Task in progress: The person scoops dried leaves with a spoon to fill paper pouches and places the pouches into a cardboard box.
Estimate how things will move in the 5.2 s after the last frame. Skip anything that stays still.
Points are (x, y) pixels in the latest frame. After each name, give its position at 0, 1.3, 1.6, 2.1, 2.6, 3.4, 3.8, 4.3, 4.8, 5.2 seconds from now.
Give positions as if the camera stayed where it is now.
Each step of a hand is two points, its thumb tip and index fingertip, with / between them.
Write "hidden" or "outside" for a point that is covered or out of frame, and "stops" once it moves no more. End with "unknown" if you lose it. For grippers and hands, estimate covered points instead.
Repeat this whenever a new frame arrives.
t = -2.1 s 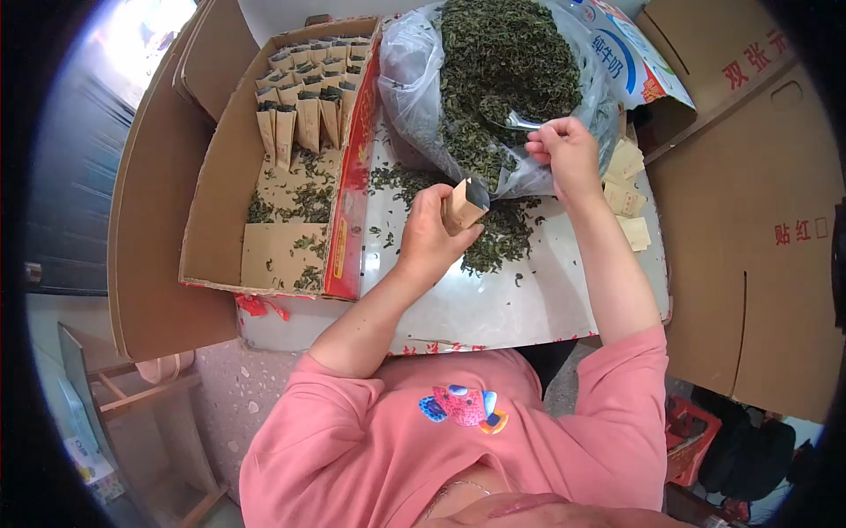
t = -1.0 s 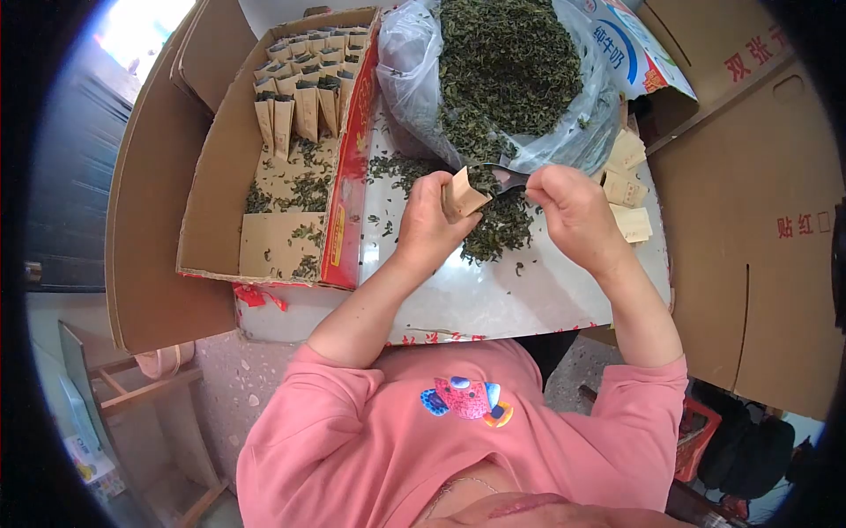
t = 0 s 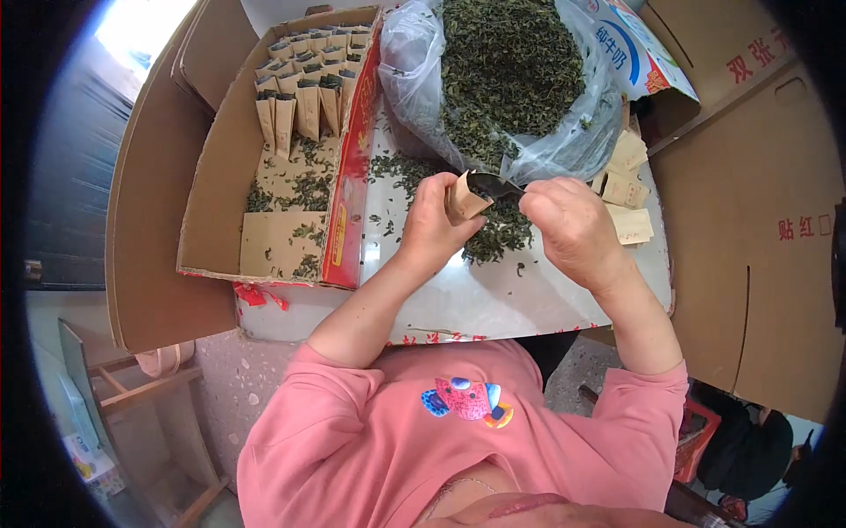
metal spoon: (506, 189) (541, 214) (549, 238) (550, 246) stops
brown paper pouch: (465, 197) (462, 193) (462, 197) (469, 202) (483, 209) (248, 128) (288, 127) (296, 113) stops
left hand: (479, 220)/(454, 181) (480, 214)/(451, 175) (481, 218)/(454, 175) (487, 221)/(460, 179) (507, 238)/(476, 180) (279, 148)/(246, 135) (315, 151)/(278, 133) (322, 131)/(283, 118) stops
right hand: (547, 213)/(532, 206) (570, 235)/(573, 233) (571, 254)/(573, 255) (571, 257)/(573, 256) (568, 260)/(573, 258) stops

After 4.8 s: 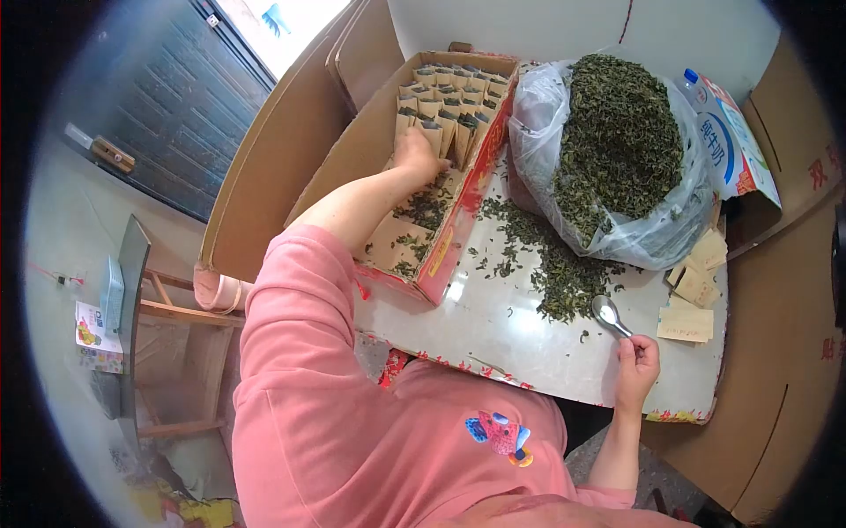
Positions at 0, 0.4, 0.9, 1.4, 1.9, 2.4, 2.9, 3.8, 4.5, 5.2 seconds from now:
metal spoon: (613, 321) (613, 321) (614, 320) (618, 325) (621, 324) (625, 323) (628, 322) (619, 314) (609, 303) (600, 288)
brown paper pouch: hidden hidden hidden (710, 338) (704, 328) (700, 329) (588, 286) (574, 287) (586, 291) (575, 283)
left hand: (447, 164)/(416, 140) (450, 163)/(416, 136) (449, 152)/(417, 131) (671, 286)/(680, 249) (677, 352)/(684, 313) (673, 349)/(686, 306) (573, 301)/(582, 259) (552, 297)/(566, 260) (574, 303)/(584, 266) (567, 292)/(573, 264)
right hand: (626, 342)/(629, 341) (626, 341)/(630, 341) (627, 346)/(631, 345) (626, 342)/(629, 340) (626, 343)/(632, 327) (625, 342)/(630, 330) (635, 344)/(639, 341) (630, 341)/(635, 340) (616, 320)/(617, 317) (623, 280)/(622, 285)

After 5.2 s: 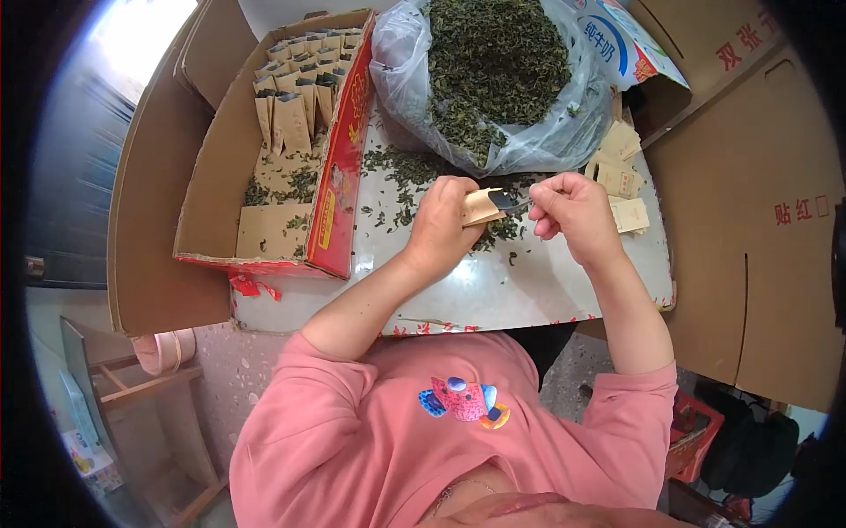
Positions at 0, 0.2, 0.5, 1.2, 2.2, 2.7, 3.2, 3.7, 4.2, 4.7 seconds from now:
metal spoon: (510, 203) (512, 202) (507, 201) (543, 138) (516, 115) (496, 111) (510, 103) (518, 152) (510, 166) (484, 167)
brown paper pouch: (481, 206) (474, 203) (471, 201) (463, 192) (460, 189) (458, 189) stops
left hand: (477, 218)/(473, 188) (473, 214)/(466, 185) (473, 213)/(462, 183) (472, 204)/(453, 180) (469, 199)/(450, 178) (468, 199)/(448, 177) (466, 198)/(446, 175) stops
right hand: (533, 187)/(534, 193) (536, 181)/(538, 189) (529, 187)/(533, 191) (565, 116)/(568, 128) (528, 103)/(533, 106) (509, 99)/(511, 101) (526, 105)/(527, 107) (549, 149)/(550, 149) (531, 162)/(534, 164) (518, 182)/(510, 180)

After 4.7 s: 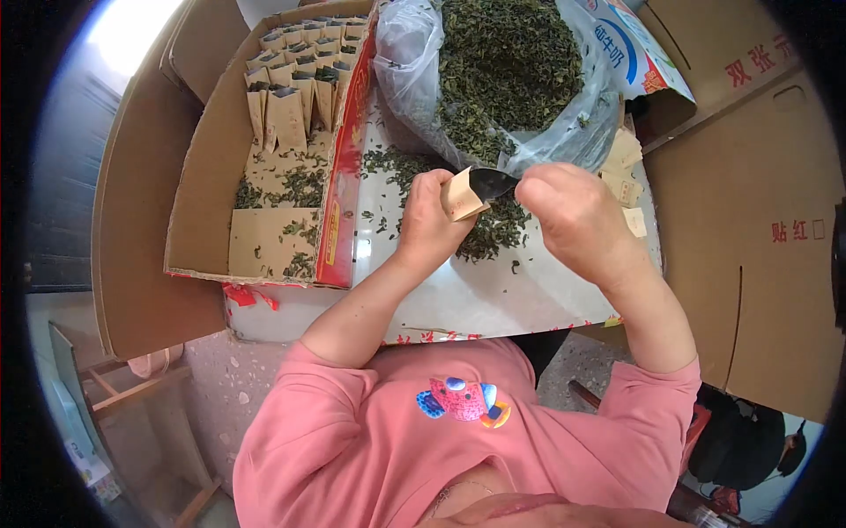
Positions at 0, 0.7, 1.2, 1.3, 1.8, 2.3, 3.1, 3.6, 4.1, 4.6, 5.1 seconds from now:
metal spoon: (505, 185) (542, 125) (511, 112) (510, 111) (525, 144) (516, 179) (500, 192) (509, 191) (535, 177) (517, 193) (554, 237)
left hand: (475, 210)/(450, 180) (474, 209)/(449, 181) (475, 209)/(449, 182) (476, 209)/(449, 181) (475, 206)/(445, 178) (476, 209)/(446, 178) (479, 223)/(462, 181) (478, 223)/(461, 181) (479, 222)/(461, 181) (481, 225)/(462, 181) (487, 253)/(432, 164)
right hand: (539, 202)/(533, 201) (559, 126)/(564, 126) (525, 109)/(524, 111) (528, 107)/(529, 108) (558, 146)/(560, 148) (543, 186)/(545, 188) (525, 232)/(523, 222) (543, 220)/(533, 212) (561, 201)/(565, 197) (551, 218)/(542, 213) (576, 251)/(577, 252)

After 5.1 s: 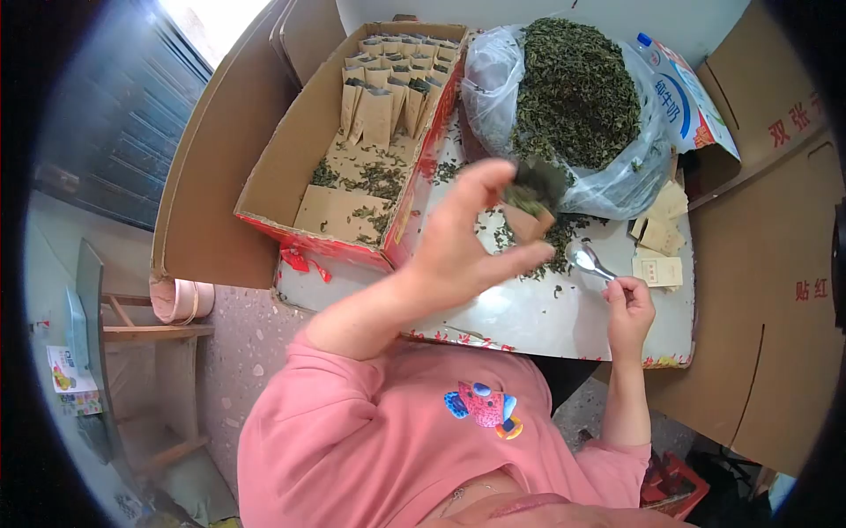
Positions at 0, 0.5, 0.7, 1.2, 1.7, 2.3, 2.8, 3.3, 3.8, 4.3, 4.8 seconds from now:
metal spoon: (596, 267) (582, 278) (584, 279) (585, 276) (587, 280) hidden hidden (587, 286) (612, 257) (593, 259) (589, 240)
brown paper pouch: (529, 206) (395, 100) (400, 108) (402, 111) hidden hidden hidden hidden (402, 121) stops
brown paper pouch: (658, 271) (658, 271) (658, 271) (658, 271) (658, 271) (673, 274) (670, 273) (580, 247) (542, 240) (543, 246) (534, 231)
left hand: (539, 248)/(507, 167) (407, 126)/(380, 104) (417, 135)/(388, 114) (419, 127)/(382, 105) (503, 180)/(503, 116) (655, 300)/(656, 272) (659, 293)/(661, 260) (581, 269)/(591, 225) (533, 253)/(544, 217) (538, 256)/(548, 226) (538, 245)/(534, 219)
right hand: (614, 283)/(615, 283) (601, 291)/(602, 292) (603, 295)/(605, 295) (603, 295)/(604, 292) (603, 296)/(606, 293) (603, 300)/(605, 289) (602, 301)/(604, 288) (606, 296)/(607, 293) (627, 283)/(635, 280) (606, 272)/(611, 267) (626, 230)/(625, 234)

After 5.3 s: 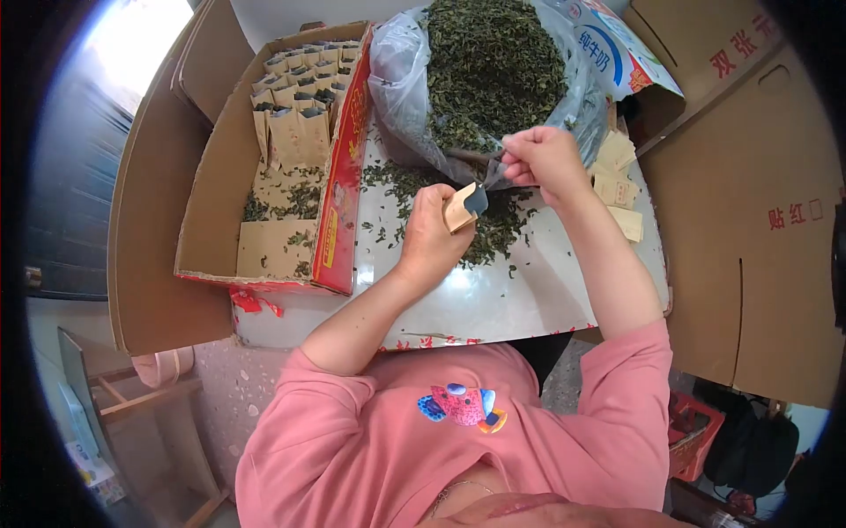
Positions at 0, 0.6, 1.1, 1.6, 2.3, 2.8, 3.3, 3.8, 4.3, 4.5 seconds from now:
metal spoon: (484, 157) (506, 134) (492, 123) (507, 135) (508, 189) (484, 195) (494, 178) (507, 127) (500, 117) (511, 129)
brown paper pouch: (463, 207) (459, 203) (457, 204) (450, 198) stops
left hand: (466, 218)/(451, 196) (463, 216)/(448, 193) (465, 218)/(445, 191) (465, 215)/(440, 189) stops
right hand: (505, 139)/(507, 145) (517, 124)/(523, 126) (503, 111)/(504, 112) (532, 140)/(533, 139) (535, 187)/(536, 188) (511, 199)/(508, 197) (537, 198)/(528, 191) (521, 123)/(525, 119) (518, 118)/(519, 119) (533, 132)/(534, 133)

